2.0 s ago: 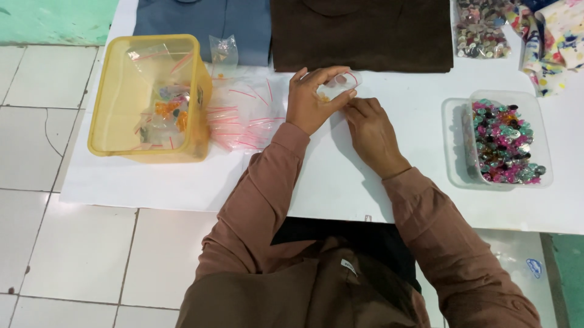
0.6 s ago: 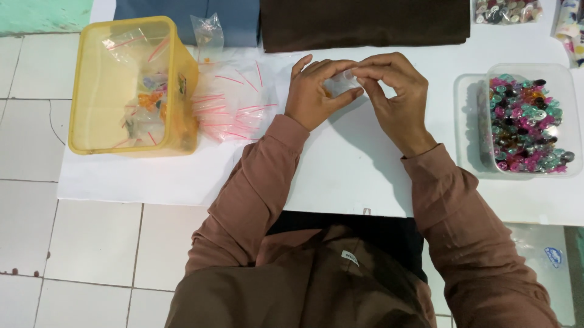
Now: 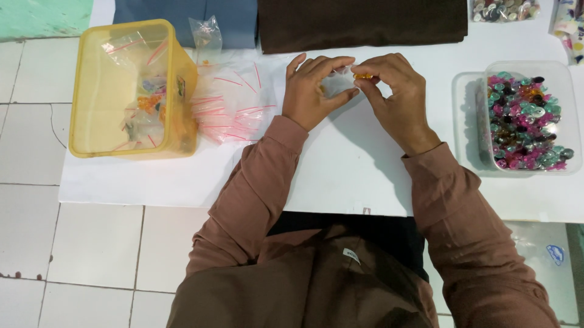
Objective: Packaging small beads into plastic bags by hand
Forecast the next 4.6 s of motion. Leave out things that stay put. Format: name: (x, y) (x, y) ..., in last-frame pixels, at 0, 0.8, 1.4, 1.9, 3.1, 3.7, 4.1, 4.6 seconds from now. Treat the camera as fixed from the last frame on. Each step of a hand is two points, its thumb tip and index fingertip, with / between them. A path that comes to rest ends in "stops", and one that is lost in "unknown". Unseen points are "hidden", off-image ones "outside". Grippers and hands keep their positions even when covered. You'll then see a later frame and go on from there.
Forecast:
small clear zip bag with red seal: (339, 83) (342, 86) (342, 78) (351, 87) (349, 90) (353, 78) stops
bunch of orange beads: (363, 76) (350, 88) (329, 93) (343, 104) (343, 98) (348, 94) (351, 93) (346, 93)
left hand: (357, 90)/(353, 64) (359, 96)/(356, 71) (357, 82)/(358, 62) (356, 81)/(363, 69) (352, 78)/(349, 85) (359, 95)/(359, 78) stops
right hand: (356, 77)/(353, 71) (359, 78)/(357, 74) (368, 68)/(370, 58) (360, 75)/(362, 60) (354, 79)/(361, 84) (367, 70)/(367, 74) (373, 67)/(373, 70) (373, 67)/(373, 69)

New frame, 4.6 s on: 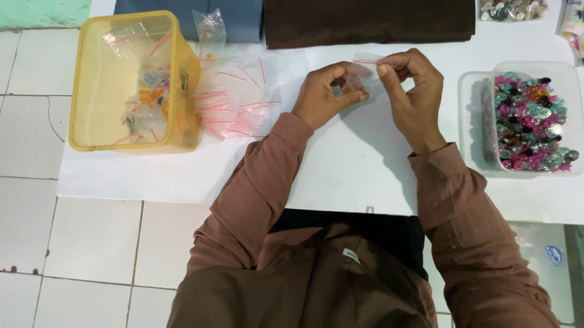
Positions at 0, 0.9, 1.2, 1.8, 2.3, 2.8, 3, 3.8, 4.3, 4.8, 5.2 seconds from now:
bunch of orange beads: (352, 90) (356, 90) (357, 93) (359, 99) (355, 107) (358, 99) (359, 96) (357, 99) (367, 93) stops
left hand: (367, 95)/(369, 76) (368, 90)/(360, 50) (368, 94)/(358, 80) (362, 88)/(363, 54) (369, 88)/(365, 52) (365, 100)/(370, 46) (356, 83)/(369, 48) (361, 77)/(368, 56) (364, 89)/(368, 68) (361, 80)/(365, 75) (363, 83)/(361, 74)
right hand: (382, 63)/(381, 66) (381, 64)/(382, 62) (370, 71)/(375, 63) (373, 69)/(376, 62) (368, 73)/(374, 62) (381, 73)/(370, 60) (373, 74)/(371, 59) (362, 76)/(366, 74) (378, 66)/(374, 66) (366, 74)/(359, 71) (368, 74)/(368, 76)

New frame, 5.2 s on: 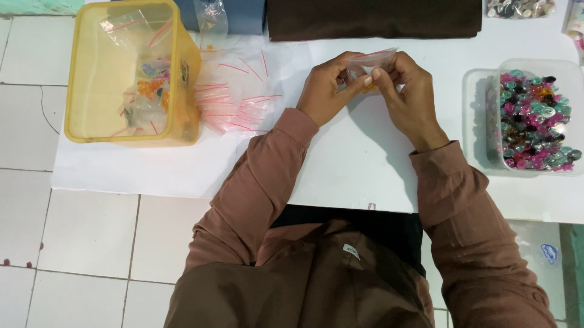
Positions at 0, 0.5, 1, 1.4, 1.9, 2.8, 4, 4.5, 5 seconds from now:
small clear zip bag with red seal: (370, 71) (369, 73) (368, 75) (366, 79) (365, 80) (365, 81) (364, 85) stops
bunch of orange beads: (369, 87) (368, 89) (363, 92) stops
left hand: (369, 78)/(367, 68) (369, 78)/(369, 63) (366, 72)/(367, 66) (366, 72)/(367, 73) (365, 74)/(366, 74) (365, 75)/(365, 75) (364, 79)/(364, 77) (354, 83)/(362, 78) (354, 83)/(362, 79)
right hand: (374, 69)/(374, 70) (373, 68)/(372, 68) (371, 70)/(369, 72) (368, 74)/(369, 78) (369, 75)/(372, 82) (365, 75)/(365, 75) (365, 77)/(364, 75) (368, 79)/(364, 75) (370, 79)/(364, 74)

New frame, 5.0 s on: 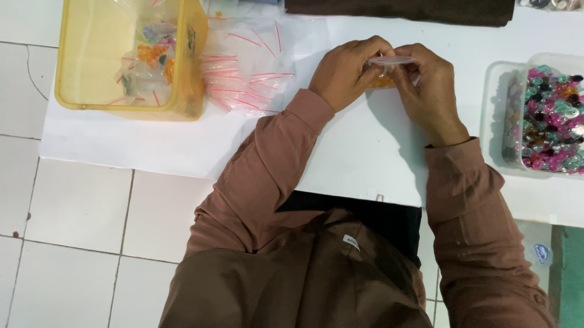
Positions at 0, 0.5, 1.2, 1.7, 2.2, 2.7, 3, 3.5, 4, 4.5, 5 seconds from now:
small clear zip bag with red seal: (387, 71) (388, 71) (399, 47) (400, 48) (400, 54) (396, 55) (393, 58) (392, 62) (390, 62) (379, 60) (386, 55)
bunch of orange beads: (381, 81) (381, 81) (395, 71) (391, 66) (387, 72) (382, 70) (380, 73) (382, 75) (381, 73) (367, 81) (370, 83)
left hand: (376, 67)/(386, 62) (373, 67)/(386, 63) (396, 67)/(399, 46) (393, 65)/(389, 35) (392, 50)/(391, 47) (391, 46)/(390, 47) (392, 43)/(393, 49) (396, 53)/(392, 56) (396, 52)/(391, 58) (373, 43)/(369, 16) (378, 79)/(369, 54)
right hand: (393, 63)/(387, 57) (392, 63)/(387, 59) (405, 50)/(404, 53) (403, 52)/(400, 54) (409, 48)/(404, 54) (409, 50)/(404, 50) (405, 50)/(400, 49) (403, 52)/(399, 56) (402, 53)/(399, 56) (386, 64)/(387, 66) (396, 59)/(395, 62)

